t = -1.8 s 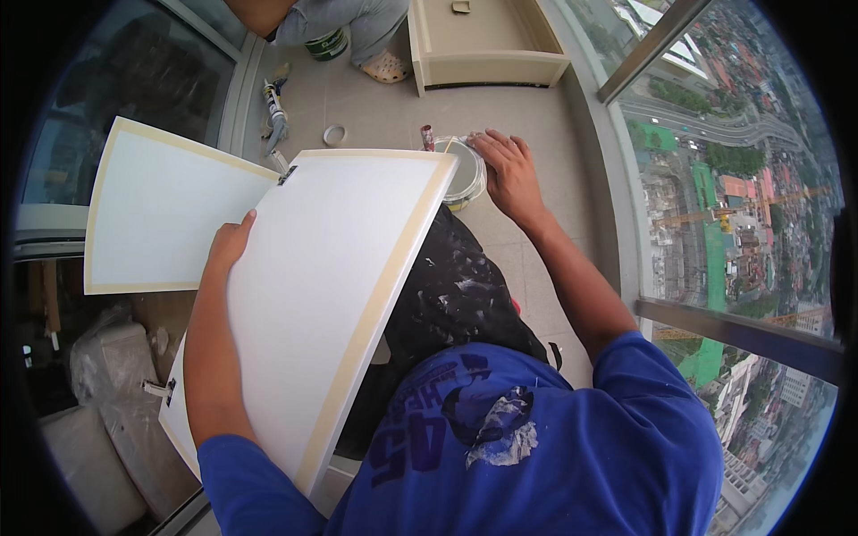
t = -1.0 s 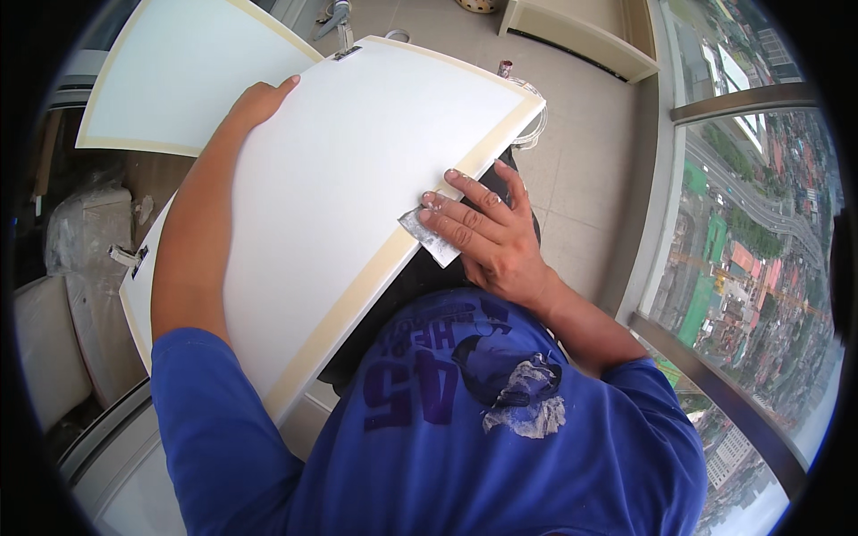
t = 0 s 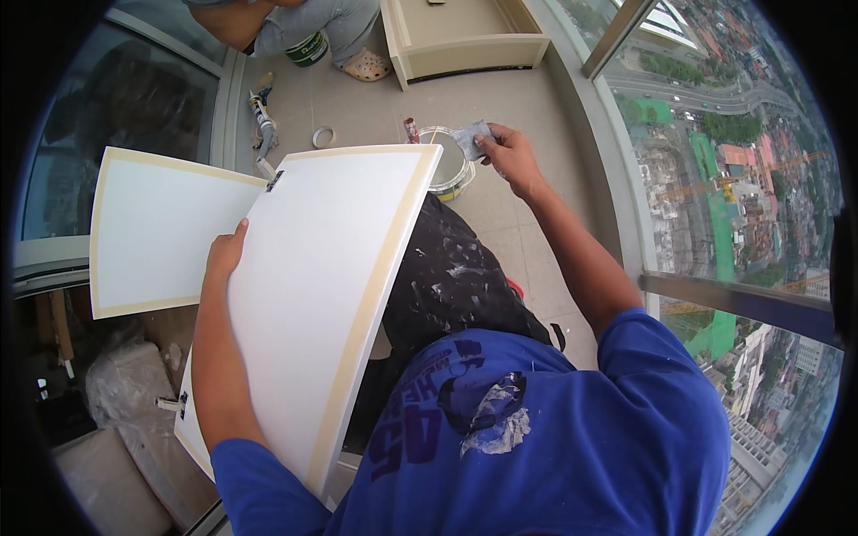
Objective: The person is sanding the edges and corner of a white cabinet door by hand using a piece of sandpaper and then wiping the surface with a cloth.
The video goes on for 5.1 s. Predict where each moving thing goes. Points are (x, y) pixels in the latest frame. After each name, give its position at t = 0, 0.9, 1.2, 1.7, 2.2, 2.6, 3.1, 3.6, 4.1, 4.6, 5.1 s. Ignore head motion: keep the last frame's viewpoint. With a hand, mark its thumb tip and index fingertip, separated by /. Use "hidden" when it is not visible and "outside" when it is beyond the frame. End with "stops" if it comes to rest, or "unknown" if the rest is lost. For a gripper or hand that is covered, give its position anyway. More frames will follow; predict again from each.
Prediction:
white cabinet door with hinges: (306, 292) (318, 301) (321, 302) (323, 299) (322, 299) (311, 305) (314, 315) (331, 309) (334, 300) (329, 301) (298, 306)
piece of gray sandpaper: (472, 139) (449, 151) (486, 197) (404, 155) (512, 207) (346, 146) (233, 181) (227, 181) (232, 178) (236, 182) (239, 189)
strip of beige masking tape: (365, 150) (386, 164) (387, 169) (394, 172) (393, 178) (383, 173) (373, 190) stops
left hand: (246, 217)/(238, 247) (237, 218)/(219, 237) (240, 223)/(225, 250) (242, 222)/(228, 249) (238, 233)/(223, 270) (240, 235)/(227, 273) (225, 247)/(220, 274) (368, 192)/(341, 169) (378, 196)/(336, 174) (381, 193)/(336, 172) (392, 200)/(358, 185)
right hand: (474, 140)/(470, 134) (437, 156)/(439, 153) (477, 212)/(476, 203) (402, 173)/(403, 163) (506, 225)/(502, 214) (334, 157)/(338, 153) (227, 180)/(232, 183) (222, 185)/(235, 185) (227, 179)/(241, 181) (231, 185)/(244, 186) (237, 192)/(248, 191)

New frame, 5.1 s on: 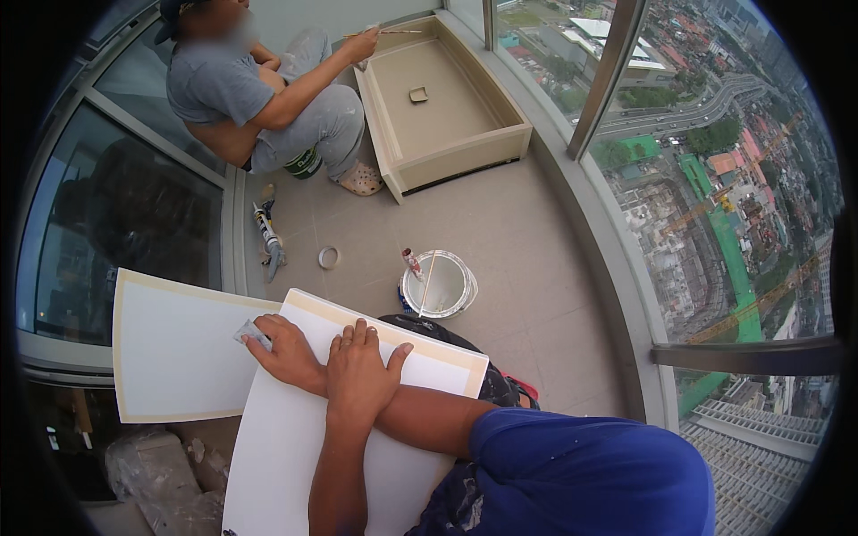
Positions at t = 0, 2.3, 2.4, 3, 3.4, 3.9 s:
white cabinet door with hinges: (322, 449) (323, 435) (320, 437) (317, 427) (317, 418) (326, 435)
piece of gray sandpaper: (251, 335) (256, 326) (254, 328) (267, 313) (281, 294) (271, 298)
strip of beige masking tape: (389, 335) (364, 322) (345, 314) (367, 311) (376, 296) (393, 317)
left hand: (403, 346)/(368, 329) (425, 340)/(396, 283) (405, 331)/(375, 271) (427, 321)/(397, 307) (457, 322)/(418, 315) (197, 337)/(212, 314)
right hand: (249, 339)/(260, 337) (253, 331)/(265, 329) (251, 331)/(263, 330) (261, 314)/(274, 315) (274, 294)/(286, 296) (267, 291)/(265, 294)

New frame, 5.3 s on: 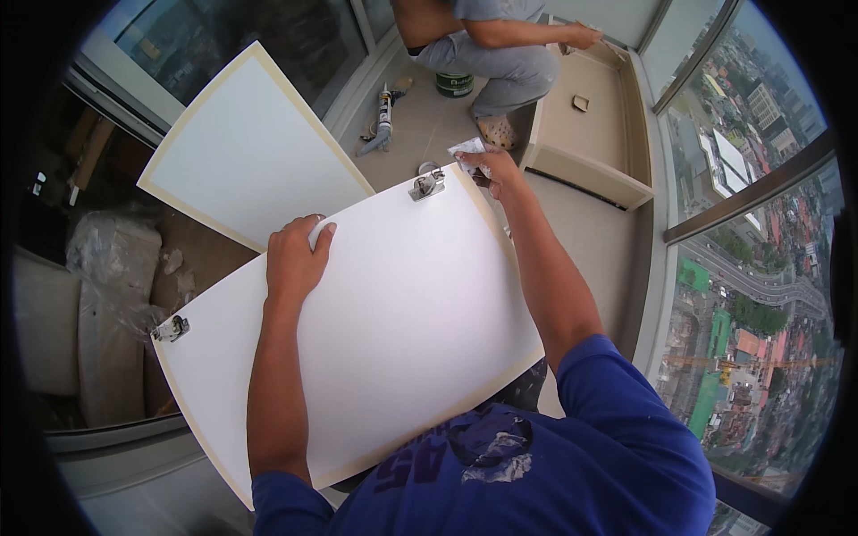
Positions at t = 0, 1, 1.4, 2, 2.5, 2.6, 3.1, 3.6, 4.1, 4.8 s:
piece of gray sandpaper: (468, 153) (474, 151) (481, 170) (478, 170) (494, 135) (499, 134) (486, 152) (490, 149) (483, 155) (499, 220)
strip of beige masking tape: (497, 234) (503, 235) (505, 235) (503, 238) (507, 238) (512, 240) (512, 240) (509, 243) (514, 250) (487, 211)
right hand: (459, 155)/(464, 150) (467, 153)/(472, 150) (472, 168)/(475, 166) (472, 170)/(473, 170) (487, 130)/(489, 124) (490, 135)/(492, 126) (467, 154)/(476, 147) (486, 150)/(482, 143) (484, 158)/(484, 144) (515, 243)/(499, 205)

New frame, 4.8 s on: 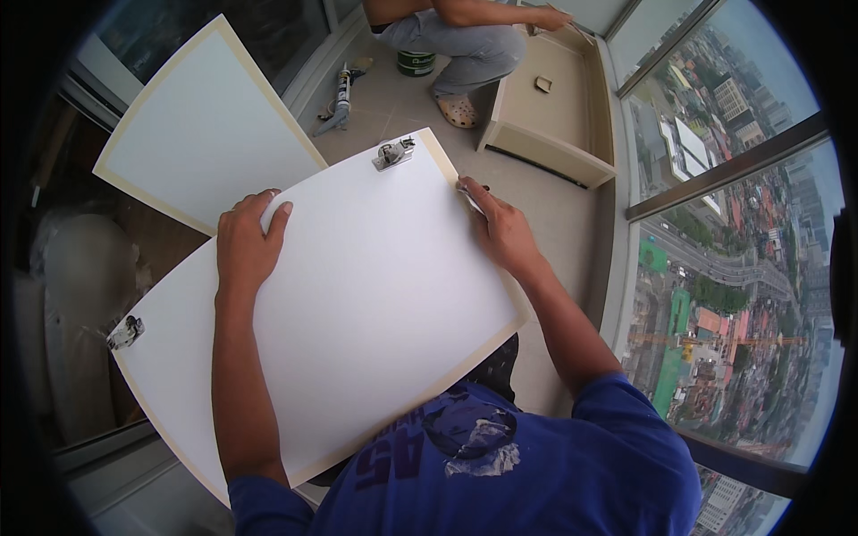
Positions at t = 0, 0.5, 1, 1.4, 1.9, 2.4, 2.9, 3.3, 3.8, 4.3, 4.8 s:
piece of gray sandpaper: (465, 192) (460, 197) (494, 291) (425, 181) (441, 208) (532, 330) (510, 311) (508, 310) (507, 306) (485, 270) (417, 166)
strip of beige masking tape: (453, 181) (445, 173) (456, 217) (418, 162) (426, 183) (450, 231) (440, 219) (447, 221) (455, 227) (450, 222) (407, 148)
left hand: (283, 204)/(274, 196) (282, 206)/(272, 197) (269, 213)/(256, 203) stops
right hand: (482, 215)/(465, 176) (482, 221)/(459, 185) (492, 305)/(497, 270) (420, 192)/(431, 163) (443, 225)/(444, 192) (529, 344)/(533, 316) (508, 324)/(513, 295) (506, 322)/(511, 294) (507, 319)/(511, 291) (487, 284)/(487, 257) (424, 178)/(424, 157)

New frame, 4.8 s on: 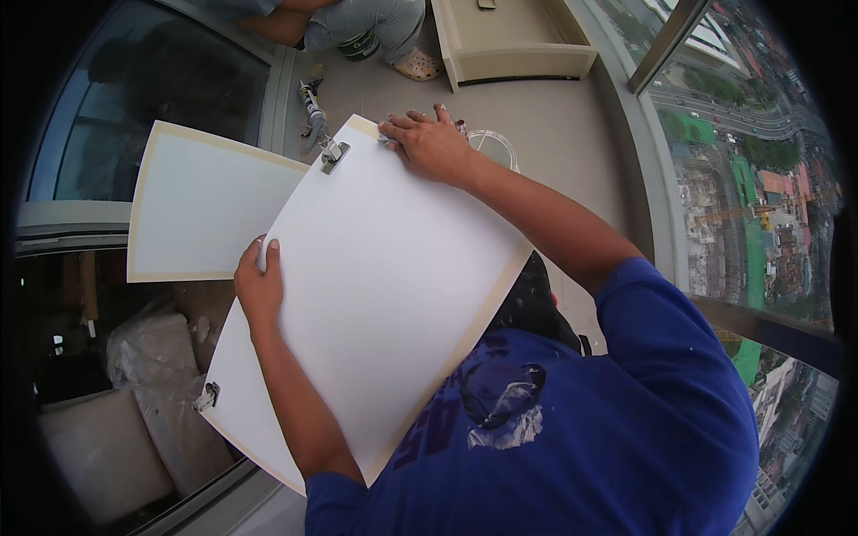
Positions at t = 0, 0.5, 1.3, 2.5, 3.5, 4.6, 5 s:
piece of gray sandpaper: (386, 138) (486, 200) hidden (555, 245) stops
strip of beige masking tape: (367, 127) (444, 169) (429, 169) (424, 165) stops
left hand: (272, 241)/(261, 239) (273, 244)/(261, 240) (264, 244)/(253, 242) (493, 207)/(493, 206) (483, 211)/(486, 207) (486, 210)/(490, 209) (490, 209)/(494, 201)
right hand: (393, 146)/(386, 127) (499, 213)/(480, 186) (546, 230)/(549, 210) (491, 230)/(495, 192) stops

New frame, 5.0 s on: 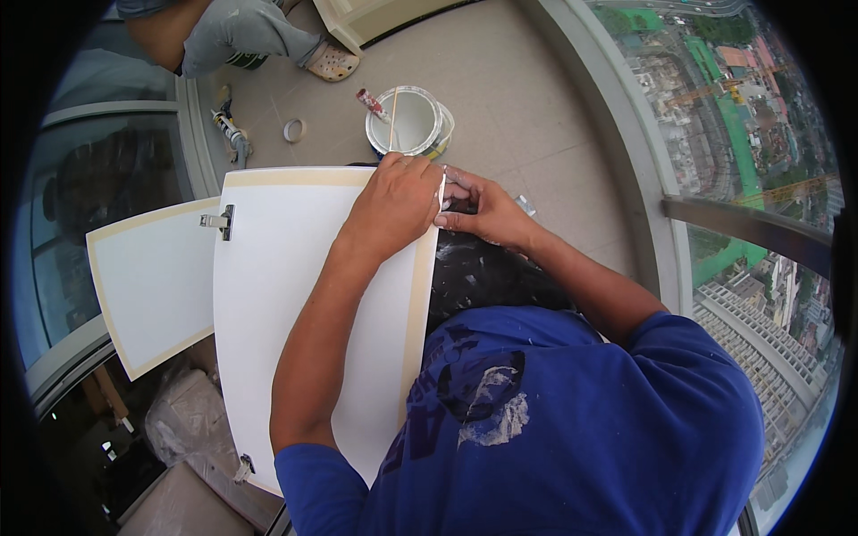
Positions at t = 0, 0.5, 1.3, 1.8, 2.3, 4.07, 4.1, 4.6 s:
white cabinet door with hinges: (315, 338) (317, 339) (326, 325) (329, 324) (323, 321) (319, 323) (319, 322) (322, 352)
strip of beige masking tape: (330, 177) (330, 176) (347, 164) (277, 160) (176, 174) (179, 270) (181, 270) (187, 254)
left hand: (431, 194)/(432, 184) (432, 186)/(427, 184) (327, 158)/(328, 161) (216, 148)/(223, 151) (92, 190)/(100, 189) (152, 298)/(150, 291) (157, 296)/(155, 287) (172, 264)/(170, 254)
right hand: (436, 224)/(427, 170) (436, 224)/(431, 171) (438, 218)/(436, 168) (422, 214)/(436, 165) (426, 214)/(438, 164) (430, 209)/(432, 167) (430, 208)/(432, 167) (379, 121)/(367, 61)

